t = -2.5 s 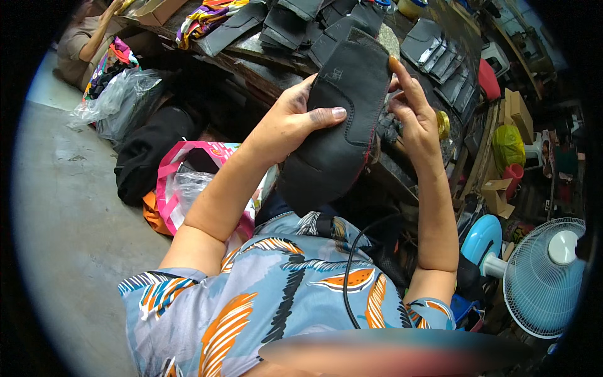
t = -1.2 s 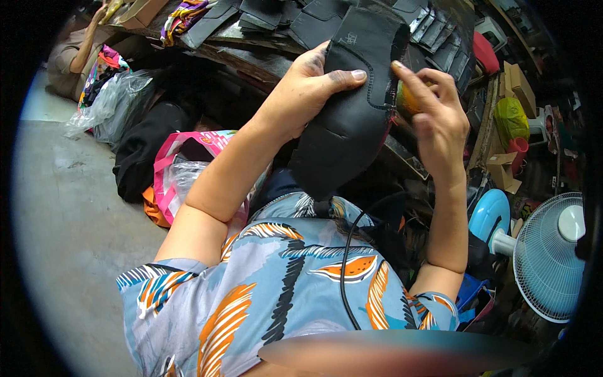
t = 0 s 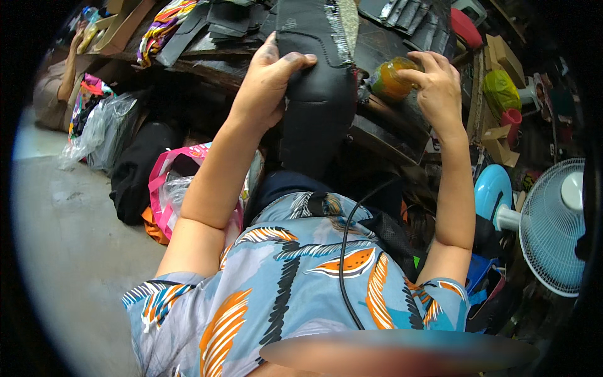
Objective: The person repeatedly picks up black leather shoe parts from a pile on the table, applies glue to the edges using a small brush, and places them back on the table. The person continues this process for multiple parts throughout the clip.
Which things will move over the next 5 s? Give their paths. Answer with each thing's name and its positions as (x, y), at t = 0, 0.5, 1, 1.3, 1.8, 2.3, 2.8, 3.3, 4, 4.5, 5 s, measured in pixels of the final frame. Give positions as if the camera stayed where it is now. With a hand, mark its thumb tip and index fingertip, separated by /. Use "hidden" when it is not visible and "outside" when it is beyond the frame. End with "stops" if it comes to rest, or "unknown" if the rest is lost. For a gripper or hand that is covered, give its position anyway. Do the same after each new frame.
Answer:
black leather shoe upper: (318, 80) (329, 97) (332, 104) (335, 111) (326, 104) (350, 76) (352, 67) (347, 59) (336, 31) outside outside
left hand: (310, 56)/(309, 36) (320, 44)/(331, 39) (340, 68)/(340, 53) (347, 82)/(350, 59) (344, 56)/(346, 44) (365, 82)/(358, 31) (367, 56)/(368, 24) (359, 40)/(357, 14) (342, 38)/(344, 10) outside outside
right hand: (422, 74)/(402, 67) (399, 105)/(406, 62) (398, 86)/(391, 45) (392, 88)/(390, 44) (391, 126)/(372, 90) (424, 86)/(398, 56) (467, 128)/(393, 66) (377, 191)/(374, 96) (375, 167)/(373, 112) (440, 77)/(433, 64) (443, 80)/(435, 67)

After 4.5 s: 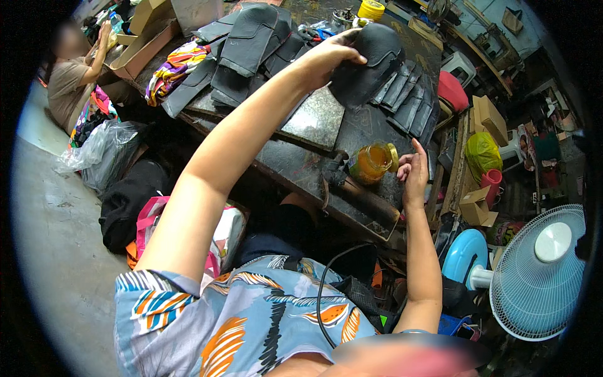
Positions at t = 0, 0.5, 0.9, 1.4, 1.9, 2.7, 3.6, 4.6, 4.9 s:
black leather shoe upper: (369, 64) (368, 64) (365, 62) (353, 77) stops
black leather shoe upper: (284, 57) (284, 57) (284, 57) (292, 74) (273, 167) (272, 236) (290, 240) (243, 260) (255, 246)
left hand: (363, 62)/(366, 37) (362, 65)/(363, 61) (351, 64)/(347, 49) (315, 93)/(306, 62) (298, 127)/(290, 107) (305, 150)/(310, 142) (313, 167)/(320, 152) (308, 144)/(314, 130) (309, 145)/(314, 131)
right hand: (418, 153)/(413, 139) (420, 157)/(415, 143) (419, 156)/(415, 142) (421, 154)/(420, 141) (411, 152)/(415, 129) (408, 181)/(395, 170) (388, 172)/(383, 141) (345, 197)/(353, 155) (351, 191)/(363, 150)

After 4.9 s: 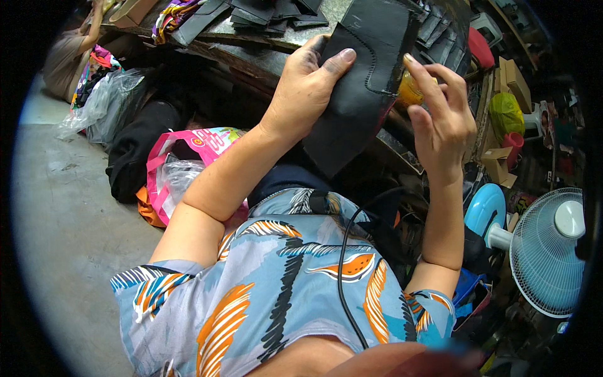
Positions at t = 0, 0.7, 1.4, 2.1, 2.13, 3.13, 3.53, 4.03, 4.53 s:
black leather shoe upper: (363, 80) (362, 93) (355, 106) (361, 86) (359, 86) (369, 77) (377, 69) (363, 49) outside
left hand: (353, 53)/(356, 42) (380, 75)/(374, 56) (365, 62)/(369, 54) (360, 115)/(362, 49) (359, 114)/(359, 49) (368, 73)/(366, 35) (373, 64)/(374, 28) (356, 46)/(357, 12) outside
right hand: (401, 104)/(410, 66) (408, 92)/(410, 65) (412, 150)/(399, 84) (433, 96)/(431, 82) (435, 94)/(429, 81) (413, 111)/(410, 62) (418, 128)/(405, 93) (452, 111)/(455, 88) (439, 95)/(450, 79)

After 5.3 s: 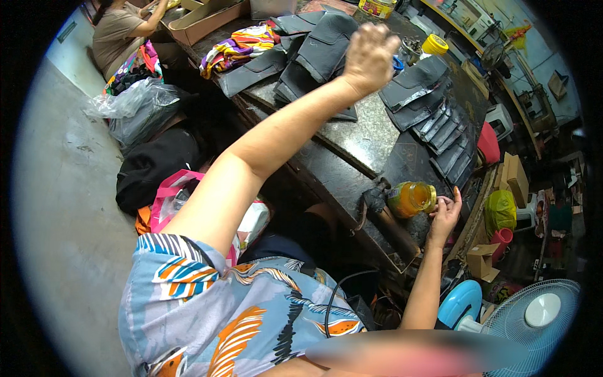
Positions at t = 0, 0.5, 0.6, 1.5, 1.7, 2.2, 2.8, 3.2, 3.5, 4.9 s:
black leather shoe upper: (325, 45) (321, 43) (323, 64) (359, 179) (381, 209) (362, 209) (363, 222) (359, 219) (351, 215) (370, 180)
left hand: (385, 57)/(390, 38) (343, 30)/outside (340, 26)/outside (349, 190)/(345, 167) (364, 234)/(365, 199) (364, 207)/(370, 181) (366, 215)/(376, 189) (366, 201)/(377, 181) (364, 175)/(370, 164) (362, 177)/(368, 163)
right hand: (442, 198)/(455, 186) (447, 201)/(461, 187) (451, 204)/(459, 187) (441, 219)/(439, 203) (417, 210)/(455, 183) (415, 207)/(426, 180) (417, 212)/(417, 191) (388, 240)/(381, 226) (387, 245)/(372, 237) (443, 212)/(435, 195)

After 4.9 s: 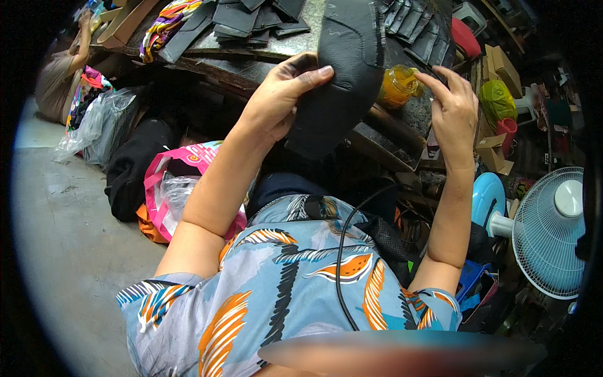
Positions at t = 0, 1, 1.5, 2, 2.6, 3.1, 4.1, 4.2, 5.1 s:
black leather shoe upper: (341, 75) (337, 112) (349, 96) (349, 87) (341, 83) (348, 68) (348, 65) (349, 62) outside
left hand: (328, 72)/(332, 59) (335, 64)/(339, 49) (351, 69)/(347, 49) (358, 91)/(351, 49) (354, 81)/(349, 49) (344, 64)/(342, 40) (350, 55)/(351, 37) (350, 57)/(351, 38) outside
right hand: (436, 94)/(421, 77) (428, 169)/(384, 93) (382, 122)/(383, 91) (406, 103)/(402, 71) (398, 129)/(380, 106) (424, 86)/(412, 77) (410, 122)/(401, 91) (394, 118)/(378, 85) (425, 92)/(429, 77)

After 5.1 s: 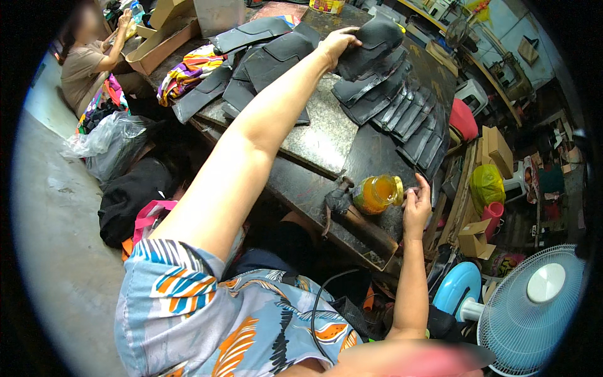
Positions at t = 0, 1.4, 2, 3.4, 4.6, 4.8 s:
black leather shoe upper: (369, 50) (328, 104) (328, 104) (328, 104) hidden hidden
black leather shoe upper: (278, 57) (290, 76) (304, 176) (323, 208) (315, 220) (313, 216)
left hand: (360, 47)/(363, 34) (300, 44)/(274, 23) (298, 182)/(297, 165) (314, 207)/(319, 180) (313, 196)/(321, 179) (310, 183)/(315, 168)
right hand: (410, 189)/(416, 174) (424, 190)/(428, 170) (410, 189)/(394, 178) (382, 200)/(384, 166) (356, 245)/(333, 233) (353, 253)/(329, 245)

